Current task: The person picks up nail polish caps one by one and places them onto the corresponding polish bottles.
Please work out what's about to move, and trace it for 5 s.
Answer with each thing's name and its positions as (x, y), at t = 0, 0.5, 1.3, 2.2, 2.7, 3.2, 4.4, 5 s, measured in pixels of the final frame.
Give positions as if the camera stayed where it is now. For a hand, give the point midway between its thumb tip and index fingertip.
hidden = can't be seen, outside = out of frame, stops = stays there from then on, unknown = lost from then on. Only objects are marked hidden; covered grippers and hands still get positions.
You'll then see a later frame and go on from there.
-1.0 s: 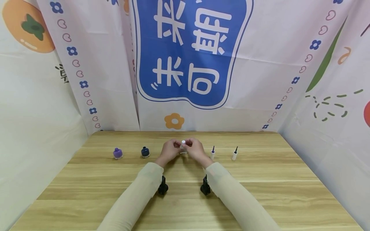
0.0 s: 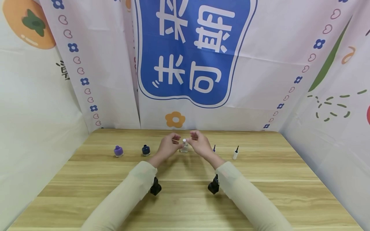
left hand: (177, 141) (178, 139) (160, 137) (142, 142) (142, 147) (142, 149) (142, 151) (144, 149)
right hand: (183, 135) (184, 134) (211, 131) (236, 141) (236, 149) (233, 154) (230, 156) (233, 154)

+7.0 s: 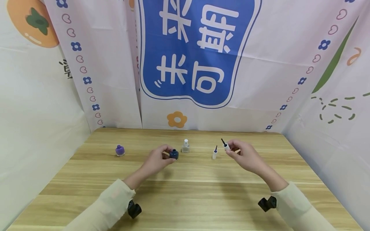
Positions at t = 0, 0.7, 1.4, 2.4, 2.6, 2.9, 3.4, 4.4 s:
dark blue nail polish bottle: (174, 155) (186, 162) (190, 164) (191, 165) stops
white cap with dark blue brush: (227, 147) (212, 152) (207, 156) (205, 157) (203, 156) (201, 155) (197, 157) (197, 154)
left hand: (170, 156) (182, 164) (186, 165) (187, 166) (187, 166) stops
right hand: (220, 150) (207, 156) (202, 158) (199, 159) (196, 158) (193, 157) (189, 159) (189, 158)

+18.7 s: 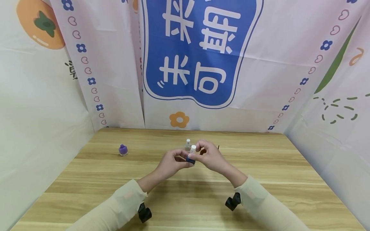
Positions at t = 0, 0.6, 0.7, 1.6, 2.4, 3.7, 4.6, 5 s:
dark blue nail polish bottle: (191, 160) (192, 162) (192, 162) (190, 160) (192, 162) (189, 158) (180, 151) (174, 150)
white cap with dark blue brush: (193, 150) (193, 152) (193, 152) (193, 150) (193, 152) (190, 148) (181, 143) (176, 141)
left hand: (187, 161) (187, 163) (187, 163) (187, 162) (187, 163) (185, 159) (177, 152) (171, 150)
right hand: (187, 154) (185, 155) (185, 155) (187, 155) (186, 154) (183, 151) (176, 145) (171, 143)

